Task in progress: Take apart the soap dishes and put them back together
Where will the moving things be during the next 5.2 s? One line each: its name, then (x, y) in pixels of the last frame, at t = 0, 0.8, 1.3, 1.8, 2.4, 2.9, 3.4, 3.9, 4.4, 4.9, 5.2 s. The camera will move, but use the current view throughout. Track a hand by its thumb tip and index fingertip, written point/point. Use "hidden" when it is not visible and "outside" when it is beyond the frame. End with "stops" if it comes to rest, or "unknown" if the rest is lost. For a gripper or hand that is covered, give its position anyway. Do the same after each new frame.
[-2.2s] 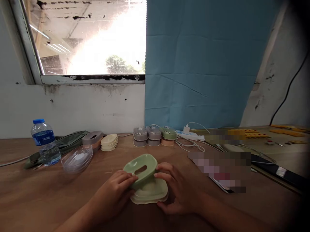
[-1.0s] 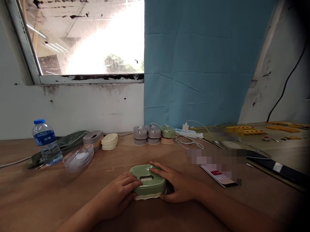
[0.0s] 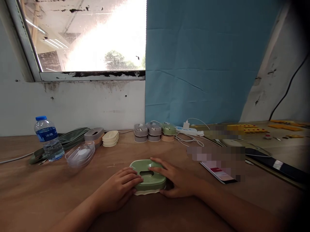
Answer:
clear lid with sticker: (80, 153) (80, 153) (80, 153) (80, 153) (80, 153) (83, 150) (83, 151) (89, 140) (127, 152) (127, 149) (132, 153)
left hand: (135, 191)/(146, 181) (136, 191)/(146, 182) (135, 193)/(145, 184) (134, 194)/(146, 185) (132, 192)/(144, 183) (86, 154)/(85, 144) (84, 153)/(84, 145) (91, 144)/(85, 138) (115, 155)/(111, 148) (121, 163)/(115, 157) (127, 170)/(126, 159)
right hand: (164, 195)/(150, 169) (165, 195)/(150, 171) (165, 196)/(150, 173) (165, 195)/(149, 172) (165, 195)/(150, 174) (165, 195)/(151, 175) (165, 195)/(151, 175) (165, 195)/(151, 175) (165, 196)/(151, 175) (164, 199)/(150, 174) (161, 193)/(150, 162)

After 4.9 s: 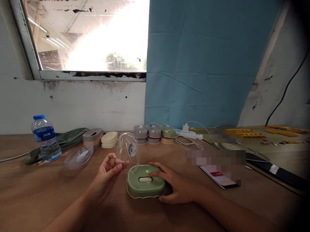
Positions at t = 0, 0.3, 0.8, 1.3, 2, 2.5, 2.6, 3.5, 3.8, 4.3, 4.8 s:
green slotted soap dish tray: (146, 180) (145, 181) (148, 182) (148, 182) (148, 182) (147, 183) (147, 184) (147, 187) (142, 184) (124, 153) (125, 138)
cream soap dish base: (146, 197) (146, 197) hidden hidden (147, 197) (147, 198) (147, 200) (147, 203) (143, 200) hidden hidden
clear lid with sticker: (127, 151) (133, 156) (136, 175) (137, 176) (146, 176) (147, 177) (147, 178) (147, 180) (142, 176) (124, 149) (125, 135)
left hand: (121, 165)/(115, 159) (127, 172)/(125, 161) (142, 207)/(137, 197) (145, 206)/(140, 196) (136, 207)/(129, 160) (136, 202)/(130, 163) (136, 204)/(130, 165) (133, 204)/(136, 169) (128, 194)/(134, 163) (112, 167)/(112, 166) (111, 168)/(111, 168)
right hand: (164, 203)/(150, 177) (161, 197)/(150, 165) (155, 210)/(146, 175) (152, 212)/(149, 173) (164, 192)/(153, 168) (162, 200)/(148, 169) (162, 205)/(148, 171) (164, 209)/(146, 170) (163, 204)/(148, 180) (126, 166)/(125, 150) (123, 145)/(124, 135)

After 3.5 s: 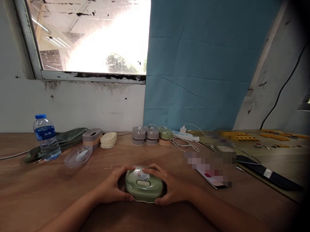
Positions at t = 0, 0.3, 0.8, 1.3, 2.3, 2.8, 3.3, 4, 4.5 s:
green slotted soap dish tray: (144, 185) (140, 183) (123, 153) (124, 139) stops
clear lid with sticker: (144, 179) (140, 176) (124, 149) (125, 136) stops
cream soap dish base: (108, 137) (108, 137) (108, 137) (108, 137) (111, 137) (134, 147) (139, 188) stops
gray slotted soap dish tray: (92, 134) (92, 134) (92, 134) (92, 134) (92, 134) (92, 134) (92, 134) (97, 134) (107, 122)
left hand: (131, 202)/(134, 169) (126, 193)/(132, 163) (111, 166)/(111, 166) (110, 167)/(110, 168) (110, 141)/(109, 140) (126, 155)/(127, 154) (121, 204)/(127, 196) (97, 138)/(94, 136) (104, 131)/(101, 128)
right hand: (160, 207)/(144, 170) (159, 202)/(145, 179) (125, 166)/(124, 151) (122, 146)/(123, 136) (154, 188)/(155, 188) (156, 188)/(158, 191) (156, 202)/(151, 195) (155, 201)/(150, 196) (155, 200)/(149, 192)

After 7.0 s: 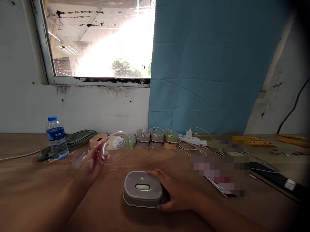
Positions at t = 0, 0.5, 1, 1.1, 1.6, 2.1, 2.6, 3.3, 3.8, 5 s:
cream soap dish base: (142, 206) (142, 205) (142, 205) (142, 205) (142, 205) (142, 205) (142, 205) (142, 206) (142, 207) (140, 191)
gray slotted soap dish tray: (142, 188) (146, 190) (146, 190) (146, 190) (146, 190) (146, 190) (146, 190) (141, 189) (140, 190) (137, 177)
clear lid with sticker: (113, 147) (136, 160) (137, 172) (136, 181) (142, 174) (141, 177) (141, 181) (142, 182) (142, 182) (138, 169)
left hand: (101, 144)/(105, 142) (122, 169)/(125, 164) (145, 212)/(141, 207) (146, 217)/(143, 209) (130, 201)/(134, 167) (131, 186)/(130, 163) (135, 192)/(131, 173) (134, 193)/(131, 174) (134, 195)/(131, 175) (132, 197)/(128, 166)
right hand: (162, 212)/(148, 172) (159, 190)/(154, 167) (149, 221)/(150, 177) (149, 217)/(149, 178) (156, 200)/(155, 170) (159, 198)/(151, 169) (161, 201)/(151, 175) (164, 210)/(154, 178) (163, 209)/(153, 178) (159, 183)/(156, 179)

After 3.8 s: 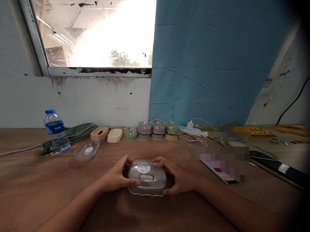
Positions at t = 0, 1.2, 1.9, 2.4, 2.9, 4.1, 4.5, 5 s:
cream soap dish base: (147, 195) (143, 181) (142, 182) (133, 150) hidden hidden hidden hidden
gray slotted soap dish tray: (147, 180) (142, 167) (139, 167) (132, 140) (132, 128) stops
clear lid with sticker: (146, 172) (141, 160) (139, 160) (131, 135) (131, 124) stops
left hand: (138, 184)/(134, 165) (136, 186)/(131, 157) (141, 185)/(136, 154) (136, 149)/(125, 134) (135, 134)/(126, 125) (135, 137)/(126, 125) (135, 137)/(126, 124) (123, 133)/(119, 127)
right hand: (167, 196)/(156, 168) (162, 173)/(159, 169) (163, 177)/(150, 167) (164, 177)/(150, 169) stops

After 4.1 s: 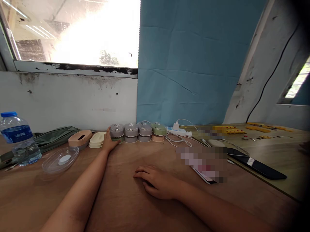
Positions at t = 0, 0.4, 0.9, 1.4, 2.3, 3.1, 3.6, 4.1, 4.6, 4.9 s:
cream soap dish base: (98, 139) (98, 139) (100, 136) (100, 136) (128, 188) (126, 186) (124, 194) (126, 203) (128, 202) (128, 200)
peach slotted soap dish tray: (80, 139) (80, 139) (80, 139) (80, 139) (80, 139) (80, 129) (124, 169) (127, 184) (129, 184) (129, 182)
left hand: (120, 140)/(111, 127) (120, 140)/(110, 127) (107, 136)/(102, 130) (104, 140)/(103, 139) (113, 212)/(117, 204) (85, 133)/(80, 132) (108, 190)/(117, 177) (109, 202)/(119, 190) (112, 206)/(122, 190) (92, 163)/(98, 156)
right hand: (146, 185)/(133, 178) (146, 185)/(133, 178) (146, 185)/(134, 178) (146, 185)/(133, 178) (146, 203)/(139, 192) (147, 200)/(140, 193) (146, 198)/(139, 172) (147, 209)/(133, 173) (146, 207)/(135, 166) (146, 206)/(137, 164)

